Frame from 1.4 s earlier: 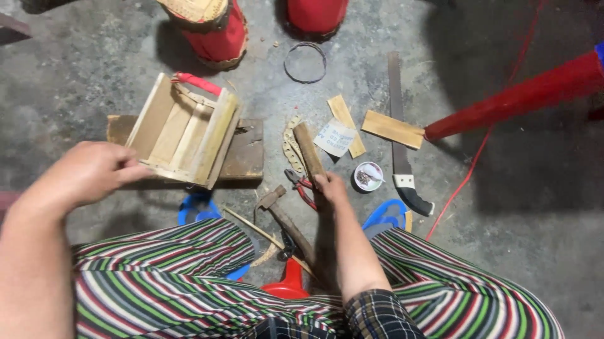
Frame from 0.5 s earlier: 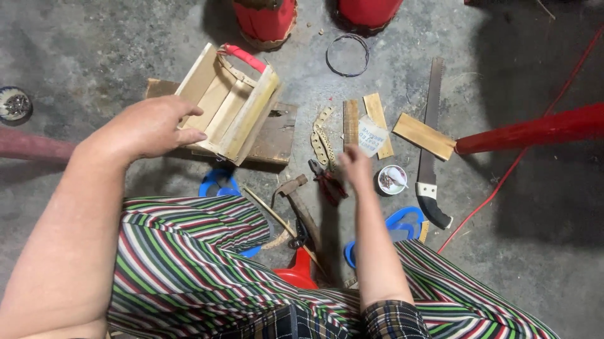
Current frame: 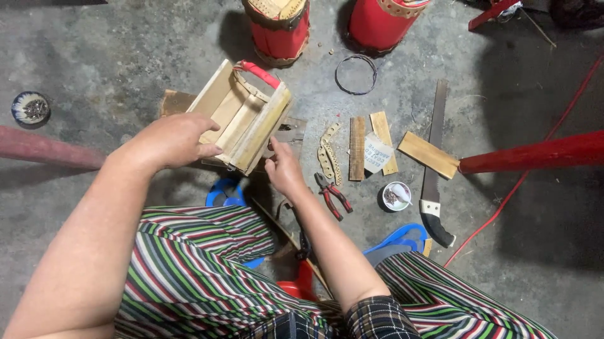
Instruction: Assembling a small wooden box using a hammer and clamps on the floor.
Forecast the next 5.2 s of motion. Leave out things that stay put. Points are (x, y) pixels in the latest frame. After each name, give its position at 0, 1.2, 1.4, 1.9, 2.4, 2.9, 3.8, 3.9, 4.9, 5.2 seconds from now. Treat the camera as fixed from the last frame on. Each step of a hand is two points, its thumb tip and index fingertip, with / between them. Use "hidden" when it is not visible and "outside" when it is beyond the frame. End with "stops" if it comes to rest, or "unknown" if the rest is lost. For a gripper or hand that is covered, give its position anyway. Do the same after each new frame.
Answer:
half-built wooden slat frame with hoops: (238, 117) (262, 125) (269, 125) (267, 125) (260, 119) stops
claw hammer with wooden handle: (303, 223) (303, 223) (303, 223) (305, 224) (306, 225) (319, 222) (319, 161) stops
left hand: (219, 148)/(217, 130) (236, 121)/(232, 109) (247, 116)/(245, 117) (255, 117)/(252, 116) (241, 100)/(240, 102) (240, 101)/(243, 101) (238, 105)/(248, 98) stops
right hand: (268, 162)/(273, 138) (274, 162)/(277, 154) (275, 162)/(279, 154) (290, 162)/(303, 153) (288, 225)/(302, 211) (310, 211)/(315, 207) (305, 149)/(313, 140) (303, 143)/(313, 132) (304, 149)/(313, 142) (304, 144)/(310, 132)

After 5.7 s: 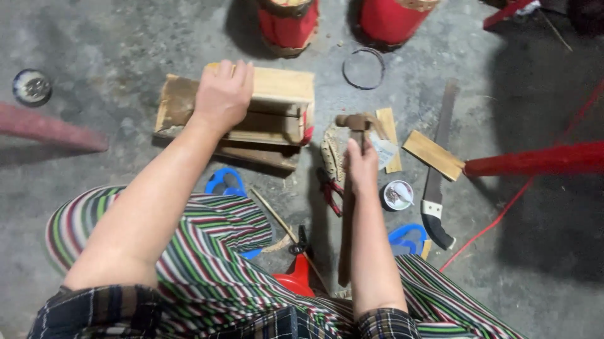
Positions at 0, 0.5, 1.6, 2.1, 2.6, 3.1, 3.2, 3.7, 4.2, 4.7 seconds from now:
half-built wooden slat frame with hoops: (261, 104) (258, 68) (258, 115) (256, 113) (248, 114) (244, 117) (243, 118) (246, 108) (243, 105) (247, 103)
claw hammer with wooden handle: (354, 162) (357, 169) (354, 181) (334, 198) (333, 199) (332, 192) stops
left hand: (239, 79)/(245, 68) (216, 58)/(214, 56) (225, 94)/(233, 92) (221, 94)/(232, 92) (223, 89)/(227, 87) (217, 88)/(225, 83) (217, 82)/(226, 85) (229, 71)/(229, 79) (256, 164)/(264, 146) (283, 164)/(272, 155)
right hand: (351, 141)/(351, 143) (352, 146)/(352, 152) (345, 164)/(357, 157) (326, 187)/(334, 178) (318, 150)/(318, 142) (291, 142)/(286, 138) (292, 143)/(287, 136) (274, 153)/(286, 160) (273, 152)/(278, 147) (299, 154)/(303, 144)

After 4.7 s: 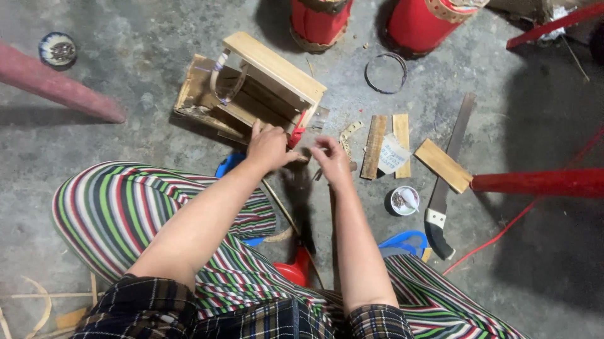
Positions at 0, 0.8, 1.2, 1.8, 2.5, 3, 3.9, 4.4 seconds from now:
half-built wooden slat frame with hoops: (267, 90) (267, 85) (269, 84) (268, 84) (265, 83) (267, 87) (272, 84) (273, 79)
claw hammer with wooden handle: (334, 196) (343, 189) (326, 164) (324, 160) (319, 149) (318, 148) (340, 162) (333, 158)
left hand: (295, 155)/(285, 146) (297, 155)/(292, 135) (297, 152)/(293, 127) (296, 154)/(292, 126) (299, 155)/(295, 127) (301, 157)/(296, 126) (294, 155)/(287, 135) (283, 136)/(280, 132)
right hand: (312, 147)/(317, 139) (338, 192)/(348, 186) (314, 164)/(326, 155) (313, 159)/(327, 150) (306, 144)/(320, 136) (306, 149)/(318, 137) (333, 152)/(338, 152) (323, 155)/(336, 148)

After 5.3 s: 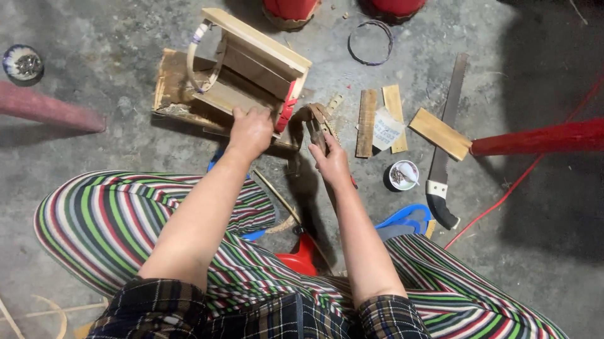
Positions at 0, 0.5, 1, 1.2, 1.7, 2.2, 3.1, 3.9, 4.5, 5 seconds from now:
half-built wooden slat frame with hoops: (247, 73) (247, 75) (239, 77) (239, 75) (241, 76) (241, 78) (239, 83) stops
claw hammer with wooden handle: (320, 143) (321, 143) (314, 139) (308, 137) (307, 137) (305, 136) (304, 136) (303, 134) (306, 132) (323, 143)
left hand: (269, 127)/(268, 124) (266, 131)/(266, 128) (268, 141)/(270, 129) (268, 142)/(273, 129) (268, 137)/(273, 128) (270, 144)/(276, 123) (262, 142)/(265, 128) (259, 131)/(259, 130) (262, 129)/(264, 125) (261, 143)/(264, 134)
right hand: (311, 145)/(323, 135) (312, 143)/(320, 135) (305, 142)/(315, 131) (296, 137)/(307, 127) (295, 138)/(307, 127) (293, 139)/(303, 130) (293, 138)/(298, 142) (291, 131)/(299, 139) (299, 131)/(308, 131) (312, 138)/(321, 141)

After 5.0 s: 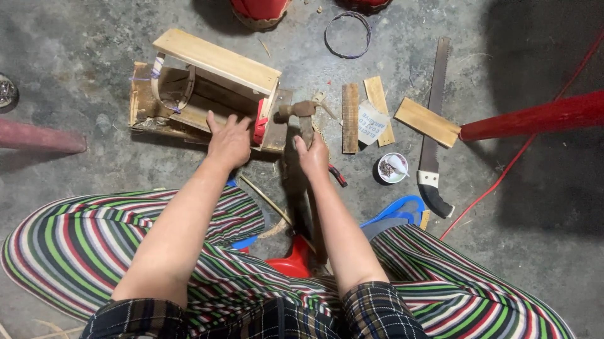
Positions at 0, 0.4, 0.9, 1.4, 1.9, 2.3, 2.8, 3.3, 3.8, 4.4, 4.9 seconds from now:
half-built wooden slat frame with hoops: (215, 88) (215, 85) (215, 84) (214, 85) (214, 87) (215, 88) (217, 90) (224, 86) (231, 93) (230, 90) (234, 93)
claw hammer with wooden handle: (307, 141) (298, 148) (301, 142) (300, 138) (294, 132) (294, 133) (295, 129) (299, 138) (322, 161) (309, 180) (309, 180)
left hand: (244, 147)/(247, 137) (248, 148)/(250, 133) (255, 152)/(255, 130) (254, 151)/(254, 127) (256, 147)/(257, 127) (255, 143)/(254, 129) (254, 142)/(254, 131) (256, 141)/(257, 130) (259, 145)/(265, 122) (259, 146)/(265, 120) (261, 139)/(264, 129)
right hand: (295, 138)/(305, 140) (286, 146)/(297, 147) (288, 141)/(298, 142) (286, 138)/(298, 140) (280, 133)/(291, 135) (285, 132)/(293, 140) (283, 130)/(294, 129) (295, 136)/(307, 129) (316, 159)/(328, 156) (291, 122)/(293, 117) (270, 117)/(277, 113)

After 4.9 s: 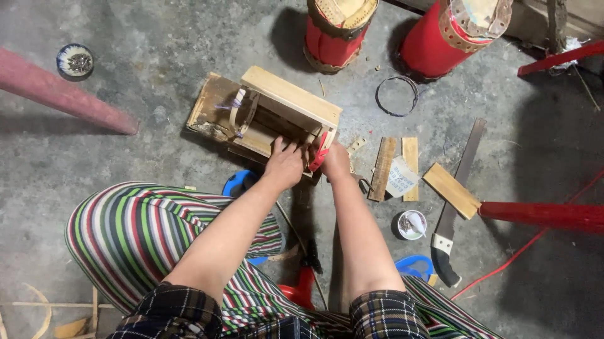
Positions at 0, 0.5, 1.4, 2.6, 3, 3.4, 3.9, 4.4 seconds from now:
half-built wooden slat frame with hoops: (286, 121) (289, 119) (283, 133) (285, 134) (285, 133) (288, 130) (290, 125) (302, 104)
left hand: (298, 167)/(303, 158) (300, 166)/(302, 163) (298, 126)/(303, 100) (254, 110)/(278, 91) (248, 112)/(277, 92) (257, 101)/(287, 88) (270, 81)/(283, 69) (308, 170)/(308, 146)
right hand: (312, 150)/(319, 147) (315, 147)/(316, 145) (315, 164)/(316, 159) (321, 161)/(322, 153) (341, 166)/(338, 164) (329, 154)/(331, 150) (317, 146)/(321, 141) (316, 147)/(321, 151)

